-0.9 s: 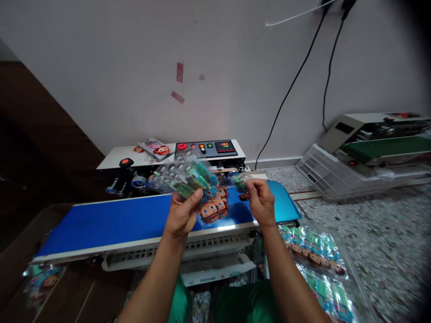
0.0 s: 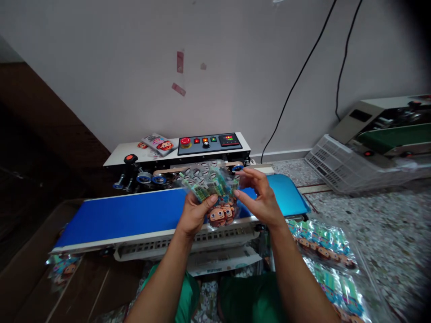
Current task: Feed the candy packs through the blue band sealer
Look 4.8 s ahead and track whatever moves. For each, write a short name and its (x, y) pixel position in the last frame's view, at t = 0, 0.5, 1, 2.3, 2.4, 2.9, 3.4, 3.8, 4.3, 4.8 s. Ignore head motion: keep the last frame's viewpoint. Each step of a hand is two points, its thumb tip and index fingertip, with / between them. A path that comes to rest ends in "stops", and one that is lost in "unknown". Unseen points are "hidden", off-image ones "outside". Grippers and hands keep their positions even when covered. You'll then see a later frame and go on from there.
bunch of candy packs: (210, 191) (212, 193) (212, 193) (212, 196) (212, 196) (213, 196) (216, 199) (217, 200) (217, 198) (214, 197)
cartoon candy pack: (232, 188) (234, 192) (232, 192) (252, 185) (245, 185) (205, 193) (146, 204) (146, 204) hidden hidden
cartoon candy pack: hidden hidden hidden hidden hidden hidden (251, 175) (254, 181) (213, 187) (159, 196)
left hand: (217, 197)/(216, 187) (220, 199)/(219, 189) (220, 196)/(217, 185) (217, 197)/(215, 188) (217, 198)/(215, 189) (222, 198)/(220, 188) (224, 198)/(222, 190) stops
right hand: (237, 193)/(242, 173) (239, 196)/(239, 187) (238, 193)/(240, 189) (258, 173)/(257, 177) (251, 173)/(251, 177) (227, 183)/(222, 181) (260, 169)/(255, 172) (262, 176)/(260, 179) (230, 182)/(224, 180) (262, 172)/(260, 174)

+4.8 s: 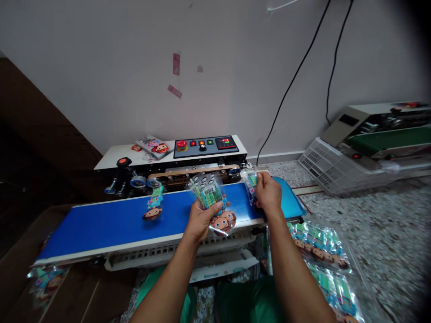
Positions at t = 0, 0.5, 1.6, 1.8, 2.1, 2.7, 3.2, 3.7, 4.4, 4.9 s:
cartoon candy pack: (251, 186) (231, 194) (107, 216) (107, 216) hidden hidden hidden hidden hidden hidden
cartoon candy pack: hidden hidden hidden hidden (229, 184) (258, 185) (233, 192) (179, 203) (179, 203) hidden
cartoon candy pack: hidden hidden hidden hidden hidden hidden hidden (242, 188) (225, 190) (225, 190)
left hand: (224, 204)/(222, 196) (221, 203)/(219, 195) (220, 200)/(218, 192) (220, 199)/(218, 190) (221, 200)/(219, 191) (220, 202)/(219, 197) (222, 203)/(219, 194) (221, 202)/(220, 197) (221, 202)/(213, 193) (224, 203)/(215, 191)
right hand: (260, 175)/(257, 177) (240, 178)/(241, 175) (230, 186)/(229, 185) (232, 186)/(229, 185) (237, 183)/(234, 183) (266, 178)/(263, 178) (239, 180)/(237, 177) (251, 173)/(245, 175) (231, 178)/(229, 177) (221, 188)/(221, 189)

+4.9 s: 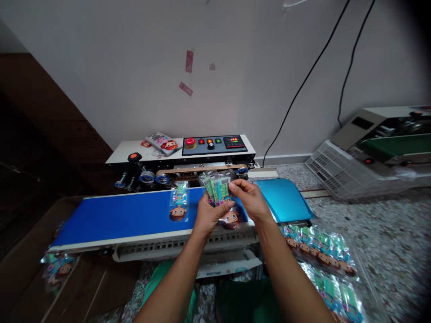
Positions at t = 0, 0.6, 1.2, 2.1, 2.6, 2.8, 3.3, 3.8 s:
bunch of candy packs: (220, 196) (217, 198) (219, 196) (214, 193) (206, 192) (204, 191) (205, 190) (212, 194)
cartoon candy pack: hidden (265, 190) (214, 196) (123, 207) hidden hidden hidden hidden
cartoon candy pack: hidden hidden hidden (235, 196) (250, 189) (252, 190) (258, 184) hidden
cartoon candy pack: hidden hidden hidden hidden (227, 193) (225, 193) (225, 194) (232, 208)
left hand: (232, 202)/(223, 189) (227, 197)/(219, 192) (228, 198)/(221, 189) (227, 195)/(225, 192) (218, 192)/(216, 189) (217, 191)/(216, 189) (216, 191)/(216, 190) (223, 199)/(221, 200)
right hand: (230, 186)/(229, 188) (269, 175)/(264, 177) (231, 184)/(227, 185) (248, 183)/(242, 182) (264, 182)/(257, 180) (264, 179)/(258, 179) (266, 177)/(265, 179) (258, 174)/(247, 173)

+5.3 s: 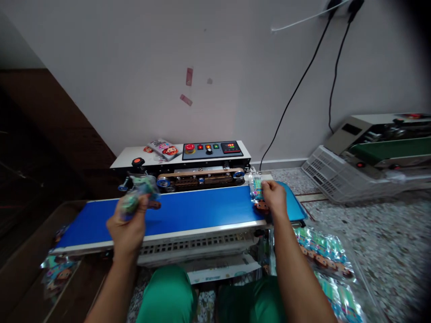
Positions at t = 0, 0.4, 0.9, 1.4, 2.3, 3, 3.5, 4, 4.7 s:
bunch of candy packs: (131, 203) (194, 211) (208, 204) (216, 219) (211, 217) (212, 220) (168, 214) (5, 254) (214, 233)
cartoon candy pack: (257, 193) (232, 196) (232, 196) (232, 196) hidden hidden hidden hidden hidden
cartoon candy pack: (147, 190) (204, 201) (219, 196) (230, 197) (229, 198) (231, 202) (189, 187) hidden hidden
left hand: (147, 199)/(146, 194) (203, 211)/(206, 211) (220, 203)/(222, 203) (229, 220)/(233, 218) (224, 222)/(226, 216) (225, 224)/(227, 220) (186, 210)/(186, 203) (46, 239)/(39, 240) (220, 231)/(225, 222)
right hand: (264, 181)/(260, 185) (236, 178)/(235, 176) (229, 189)/(228, 186) (240, 184)/(236, 186) (240, 190)/(238, 190) (237, 189)/(235, 187) (248, 183)/(242, 173) (232, 187)/(227, 183) (216, 216)/(215, 208)

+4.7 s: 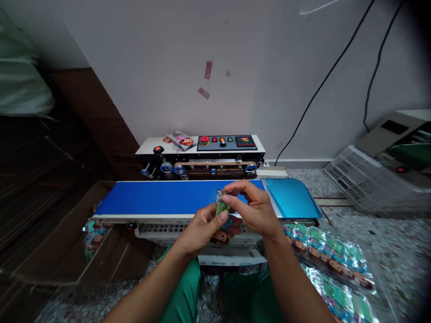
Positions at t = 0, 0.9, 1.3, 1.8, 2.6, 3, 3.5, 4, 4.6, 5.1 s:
bunch of candy packs: (223, 213) (230, 206) (230, 208) (228, 208) (227, 207) (230, 209) (230, 211) stops
left hand: (228, 211)/(234, 206) (237, 208)/(241, 204) (238, 210)/(243, 207) (235, 210)/(238, 213) (233, 212)/(234, 216) (234, 215)/(235, 217) stops
right hand: (226, 197)/(225, 190) (237, 196)/(233, 191) (236, 201)/(229, 195) (236, 199)/(228, 195) (238, 199)/(233, 201) (242, 191)/(242, 195) (256, 181)/(255, 183) (255, 179)/(254, 182) (250, 180)/(249, 184) (246, 184)/(244, 186)

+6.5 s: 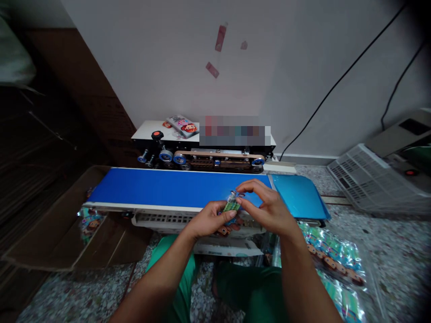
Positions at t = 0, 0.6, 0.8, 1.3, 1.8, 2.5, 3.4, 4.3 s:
bunch of candy packs: (231, 211) (233, 212) (233, 212) (235, 212) (231, 208) (231, 203) (229, 197) (271, 185)
left hand: (238, 213)/(240, 211) (239, 215)/(240, 216) (240, 217)/(241, 217) (235, 205)/(243, 204) (232, 202)/(239, 200) (234, 200)/(236, 198) (228, 189)/(230, 190) (255, 212)/(252, 192)
right hand: (241, 199)/(237, 193) (239, 203)/(237, 196) (238, 205)/(239, 202) (238, 200)/(237, 200) (242, 201)/(238, 198) (239, 195)/(235, 195) (230, 194)/(226, 193) (265, 172)/(269, 177)

